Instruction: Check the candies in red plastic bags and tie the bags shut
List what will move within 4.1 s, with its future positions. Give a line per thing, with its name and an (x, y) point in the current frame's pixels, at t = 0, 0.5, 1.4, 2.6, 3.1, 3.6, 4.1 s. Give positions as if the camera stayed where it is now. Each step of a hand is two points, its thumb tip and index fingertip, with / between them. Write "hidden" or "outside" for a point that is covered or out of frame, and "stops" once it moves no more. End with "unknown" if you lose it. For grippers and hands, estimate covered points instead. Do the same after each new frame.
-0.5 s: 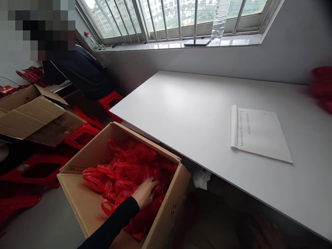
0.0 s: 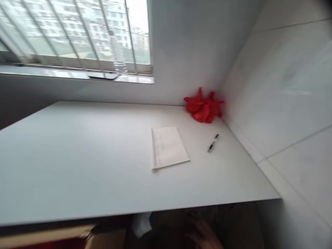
red plastic bag of candies: (204, 113) (204, 113) (207, 122) (197, 146) (197, 144) (196, 143) (202, 144)
right hand: (196, 237)/(188, 235) (216, 132)/(211, 128) (214, 113)/(210, 109) (207, 134)/(204, 134) (208, 132)/(208, 132) (211, 131)/(210, 131) (215, 130)/(215, 135)

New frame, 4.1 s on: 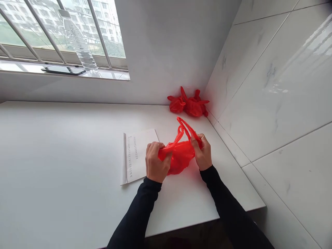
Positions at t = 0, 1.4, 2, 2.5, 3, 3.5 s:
red plastic bag of candies: (179, 155) (189, 204) (191, 211) (183, 204) (177, 204) (178, 208)
left hand: (167, 150)/(165, 150) (152, 200)/(143, 195) (158, 226)/(149, 193) (155, 209)/(149, 210) (157, 211)/(141, 239) (141, 201)/(147, 196)
right hand: (192, 138)/(193, 143) (229, 201)/(223, 201) (261, 220)/(252, 191) (208, 206)/(196, 207) (195, 191)/(183, 181) (198, 210)/(185, 190)

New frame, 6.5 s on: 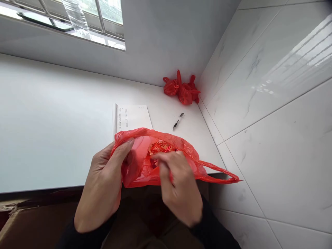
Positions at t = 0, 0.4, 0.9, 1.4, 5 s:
left hand: (138, 141)/(129, 165) (137, 141)/(129, 164) (137, 142)/(129, 166) (145, 146)/(136, 168) unknown
right hand: (159, 166)/(153, 153) (162, 157)/(156, 145) (168, 167)/(158, 158) (180, 157)/(175, 150) unknown

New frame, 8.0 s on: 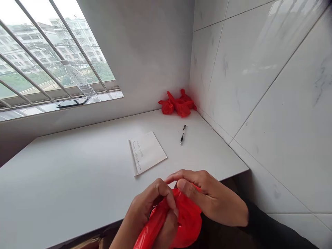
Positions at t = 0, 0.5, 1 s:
red plastic bag of candies: (181, 220) (165, 217) (149, 192)
left hand: (178, 201)/(169, 211) (154, 200)/(160, 179) unknown
right hand: (181, 184)/(166, 181) (161, 193)/(156, 196) (169, 147)/(168, 157)

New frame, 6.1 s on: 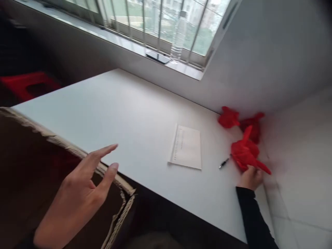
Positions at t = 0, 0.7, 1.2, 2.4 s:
knotted red plastic bag: (245, 154) (236, 175) (213, 166) (199, 170)
right hand: (254, 162)/(252, 164) (239, 187)/(240, 183) (231, 181)/(230, 171) (220, 168)/(213, 167)

